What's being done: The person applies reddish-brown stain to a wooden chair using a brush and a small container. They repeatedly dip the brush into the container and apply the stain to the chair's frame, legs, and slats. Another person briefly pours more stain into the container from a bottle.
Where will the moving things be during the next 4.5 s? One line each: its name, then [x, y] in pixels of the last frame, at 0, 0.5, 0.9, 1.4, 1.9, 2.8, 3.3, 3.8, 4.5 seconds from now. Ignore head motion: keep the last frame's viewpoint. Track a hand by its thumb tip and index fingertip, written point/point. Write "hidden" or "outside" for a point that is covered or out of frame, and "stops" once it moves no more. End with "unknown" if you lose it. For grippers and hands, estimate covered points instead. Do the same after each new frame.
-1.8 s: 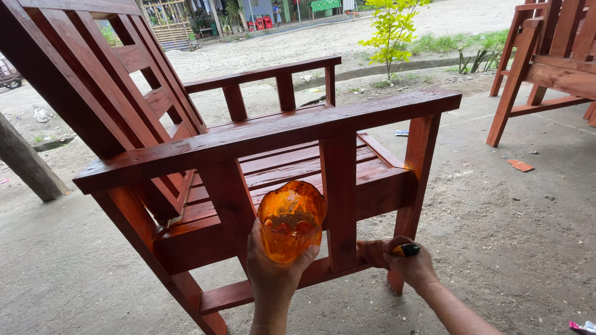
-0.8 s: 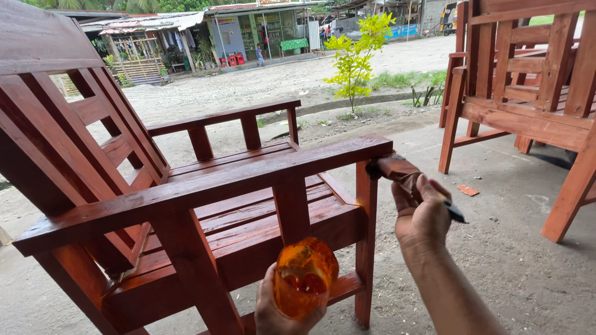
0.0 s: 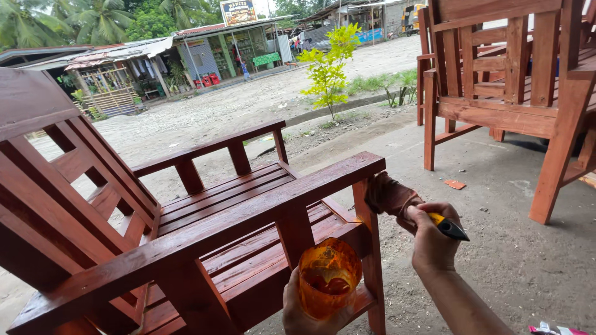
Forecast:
orange-stained cut plastic bottle container: [329, 278] [328, 289] [346, 282] [349, 259] [330, 265] [339, 268] [341, 270] [346, 280] [347, 282]
cloth-wrapped paintbrush with yellow and black handle: [412, 208] [345, 217] [391, 220] [391, 211] [384, 232] [391, 288] [391, 205] [397, 297] [395, 299]
left hand: [352, 296]/[305, 260] [347, 305]/[311, 263] [365, 301]/[322, 258] [375, 272]/[321, 245] [358, 268]/[314, 252] [366, 275]/[322, 266] [375, 276]/[328, 269] [376, 290]/[330, 277] [377, 294]/[332, 279]
right hand: [413, 210]/[418, 210] [337, 217]/[342, 219] [388, 226]/[386, 234] [384, 222]/[388, 225] [381, 244]/[387, 246] [390, 283]/[394, 280] [400, 198]/[404, 200] [392, 291]/[397, 288] [389, 295]/[395, 294]

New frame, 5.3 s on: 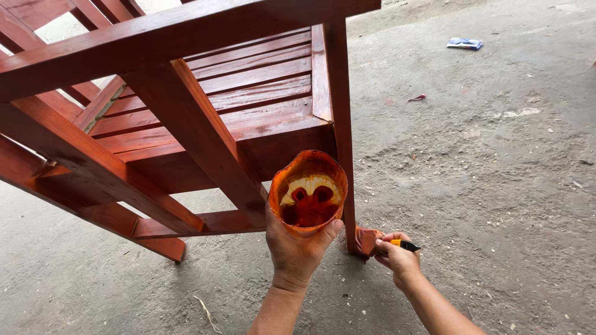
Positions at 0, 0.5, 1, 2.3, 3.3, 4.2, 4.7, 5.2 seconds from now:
orange-stained cut plastic bottle container: [308, 193] [302, 192] [303, 187] [294, 175] [270, 176] [294, 167] [274, 163] [208, 173]
cloth-wrapped paintbrush with yellow and black handle: [383, 243] [402, 194] [435, 86] [419, 97] [443, 106] [466, 76] [520, 14] [218, 97]
left hand: [342, 220]/[292, 184] [334, 218]/[282, 179] [333, 209]/[280, 171] [327, 192]/[268, 155] [304, 189]/[257, 154] [325, 192]/[263, 151] [304, 189]/[236, 153] [239, 191]/[168, 170]
right hand: [375, 235]/[382, 233] [403, 189]/[411, 187] [453, 74]/[444, 74] [441, 89]/[433, 86] [462, 102]/[471, 104] [448, 90]/[476, 99] [493, 20]/[516, 41] [211, 107]/[214, 113]

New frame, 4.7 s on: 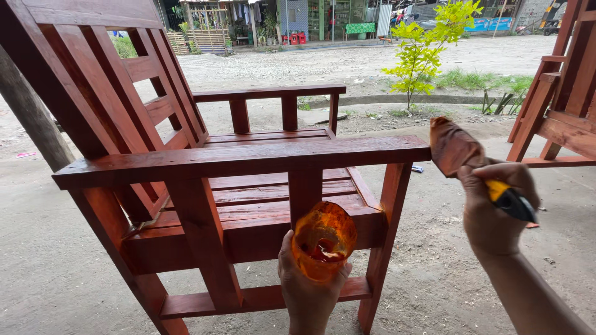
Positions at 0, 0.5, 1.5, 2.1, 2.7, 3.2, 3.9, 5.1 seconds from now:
orange-stained cut plastic bottle container: [323, 241] [263, 247] [225, 260] [292, 244] [324, 236] [316, 224] [208, 238] [72, 219]
cloth-wrapped paintbrush with yellow and black handle: [478, 168] [323, 190] [199, 148] [396, 135] [501, 114] [417, 129] [255, 138] [418, 207]
left hand: [348, 263]/[290, 231] [289, 264]/[226, 243] [254, 277]/[184, 258] [320, 265]/[264, 236] [352, 255]/[309, 221] [344, 247]/[296, 204] [168, 225]/[214, 215] [152, 229]/[58, 199]
right hand: [466, 169]/[479, 180] [312, 196]/[321, 200] [190, 130]/[202, 127] [394, 118]/[399, 116] [494, 100]/[506, 95] [415, 114]/[424, 110] [247, 125]/[255, 124] [415, 205]/[422, 204]

